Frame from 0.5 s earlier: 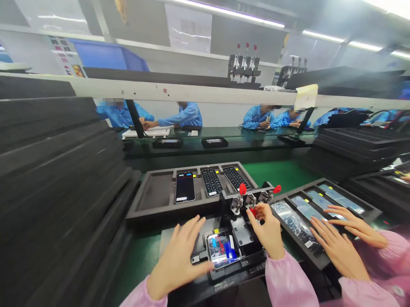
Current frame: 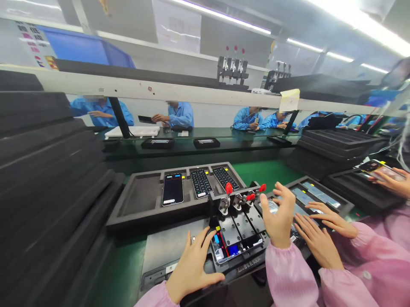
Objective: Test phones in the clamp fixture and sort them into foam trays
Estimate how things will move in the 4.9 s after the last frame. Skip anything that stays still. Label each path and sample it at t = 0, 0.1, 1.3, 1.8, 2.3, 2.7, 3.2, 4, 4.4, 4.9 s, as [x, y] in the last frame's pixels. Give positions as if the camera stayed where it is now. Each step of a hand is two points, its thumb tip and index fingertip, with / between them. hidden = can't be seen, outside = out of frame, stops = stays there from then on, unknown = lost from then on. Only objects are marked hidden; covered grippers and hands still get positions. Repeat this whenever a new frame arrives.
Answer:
smartphone with yellow tab: [231, 244] [233, 244] [221, 227] [221, 227] [221, 227] [221, 227] [221, 227] [231, 246] [199, 258] [161, 275]
black sliding fixture carriage: [237, 253] [239, 253] [234, 250] [234, 250] [234, 250] [234, 250] [234, 250] [236, 254] [202, 270] [158, 292]
red-handled toggle clamp lever: [263, 188] [262, 187] [253, 207] [253, 207] [253, 207] [253, 207] [253, 207] [254, 207] [268, 198] [268, 198]
left hand: [218, 278]/[215, 232] [221, 277]/[218, 232] [201, 199]/[206, 189] [203, 196]/[210, 186] [201, 191]/[205, 180] [202, 195]/[209, 186] [201, 196]/[209, 185] [221, 278]/[215, 226] [174, 293]/[177, 242] [102, 279]/[114, 258]
right hand: [262, 197]/[273, 185] [262, 194]/[268, 180] [271, 235]/[268, 224] unknown

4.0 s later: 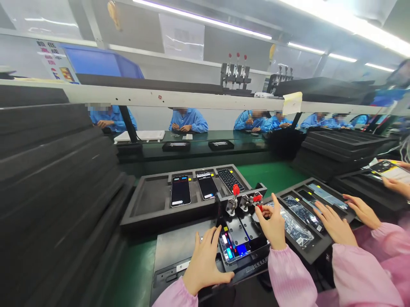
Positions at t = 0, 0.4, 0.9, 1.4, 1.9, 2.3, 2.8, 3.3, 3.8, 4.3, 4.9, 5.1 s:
smartphone with yellow tab: [238, 245] [208, 257] [172, 272] [172, 272] [172, 272] [171, 275] [165, 257] [157, 220] [152, 196] stops
smartphone with yellow tab: [181, 190] [181, 190] [181, 190] [181, 190] [181, 190] [181, 190] [181, 190] [181, 190] [178, 190] [159, 256] [170, 272] [171, 273]
black sliding fixture carriage: [243, 254] [211, 269] [172, 288] stops
red-handled toggle clamp lever: [260, 207] [273, 199] stops
left hand: [229, 277]/[222, 226] [185, 290]/[187, 241] [119, 274]/[128, 256] [123, 278]/[132, 257] [122, 279]/[131, 258] [119, 282]/[130, 259] [115, 284]/[125, 262] [117, 282]/[126, 262] [117, 281]/[127, 261] [118, 266]/[131, 251] [158, 247]/[165, 245] [161, 248]/[165, 253]
right hand: [257, 208]/[271, 195] [250, 235]/[249, 227] [202, 248]/[194, 239] [194, 257]/[185, 253] [198, 256]/[189, 242] [194, 259]/[184, 229] [148, 279]/[144, 224] unknown

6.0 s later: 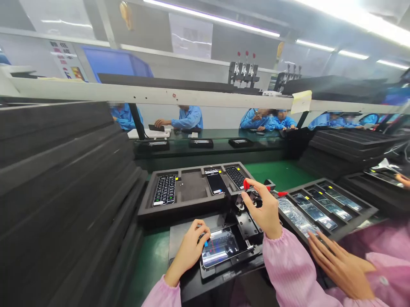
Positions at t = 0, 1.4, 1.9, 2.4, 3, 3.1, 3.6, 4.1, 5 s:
smartphone with yellow tab: [221, 246] [224, 247] [224, 247] [224, 247] [224, 247] [224, 247] [224, 247] [224, 247] [229, 244]
black sliding fixture carriage: [224, 258] [227, 261] [227, 261] [227, 261] [227, 261] [227, 261] [227, 261] [227, 261] [233, 256]
red-handled toggle clamp lever: [247, 184] [243, 211] [243, 211] [243, 211] [246, 209] [246, 210] [246, 210] [243, 211] [248, 184]
left hand: [209, 231]/[211, 239] [205, 232]/[207, 223] unknown
right hand: [245, 194]/[248, 181] [286, 179]/[278, 177] [253, 176]/[249, 181] [299, 178]/[288, 177] [242, 207]/[247, 209] [242, 208]/[246, 210] [243, 208]/[247, 210] [242, 210]/[247, 208] [261, 192]/[268, 180]

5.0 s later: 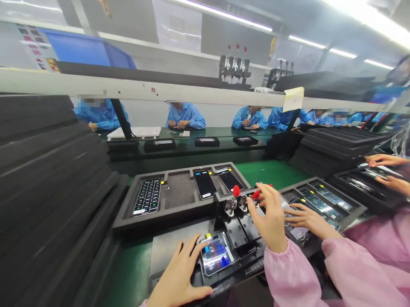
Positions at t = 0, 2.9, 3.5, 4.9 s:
smartphone with yellow tab: [218, 254] [222, 252] [228, 250] [238, 243]
black sliding fixture carriage: [223, 265] [229, 264] [233, 260] [240, 252]
left hand: [207, 291]/[209, 246] [204, 178]/[206, 164] [213, 283]/[214, 236] [214, 174]/[219, 169]

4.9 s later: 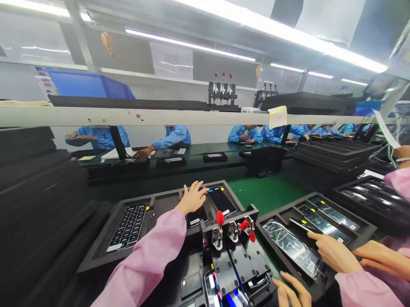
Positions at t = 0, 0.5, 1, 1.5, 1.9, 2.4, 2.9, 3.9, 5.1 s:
smartphone with yellow tab: [224, 293] [224, 293] [224, 293] [223, 298] [227, 296] [227, 296] outside [167, 218] [167, 218]
smartphone with yellow tab: [195, 215] [195, 215] [195, 215] [195, 215] [195, 215] [195, 215] [195, 215] [195, 215] [194, 207]
black sliding fixture carriage: [234, 298] [234, 298] [234, 298] [233, 305] outside outside outside outside outside
red-handled toggle clamp lever: [252, 235] [252, 235] [252, 235] [253, 237] [259, 238] [261, 241] [261, 219] stops
left hand: [204, 195]/[209, 190] [208, 192]/[212, 186] [169, 267]/[177, 244] outside/[201, 279] outside/[210, 269] outside/[210, 272] outside/[102, 303] outside outside

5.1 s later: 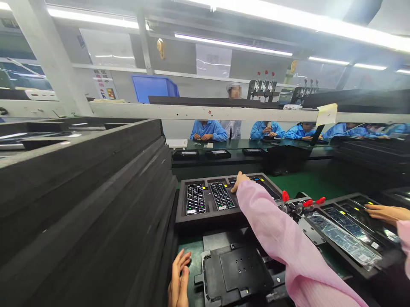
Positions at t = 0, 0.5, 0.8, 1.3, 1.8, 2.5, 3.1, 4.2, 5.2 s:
smartphone with yellow tab: [243, 189] [234, 185] [229, 261] [227, 272] [234, 270] [263, 261] [264, 261] [267, 257] [267, 257]
black sliding fixture carriage: [234, 273] [234, 273] [234, 273] [234, 273] [234, 273] [278, 273] [276, 272] [271, 269] [271, 269]
red-handled toggle clamp lever: [285, 196] [285, 196] [285, 196] [285, 196] [285, 196] [286, 195] [295, 214] [282, 222] [282, 220]
left hand: [182, 265]/[183, 250] [184, 265]/[184, 250] [190, 264]/[193, 252] [215, 245]/[219, 243] [222, 246]/[224, 250] [249, 242]/[251, 251] [250, 246]/[249, 255] [245, 246]/[245, 231] [243, 245]/[243, 235]
right hand: [230, 182]/[236, 176] [232, 195]/[232, 171] [246, 284]/[220, 233] [244, 291]/[219, 242] [248, 278]/[229, 233] [286, 203]/[287, 190] [307, 230]/[307, 217] [336, 233]/[318, 227] [281, 223]/[283, 222]

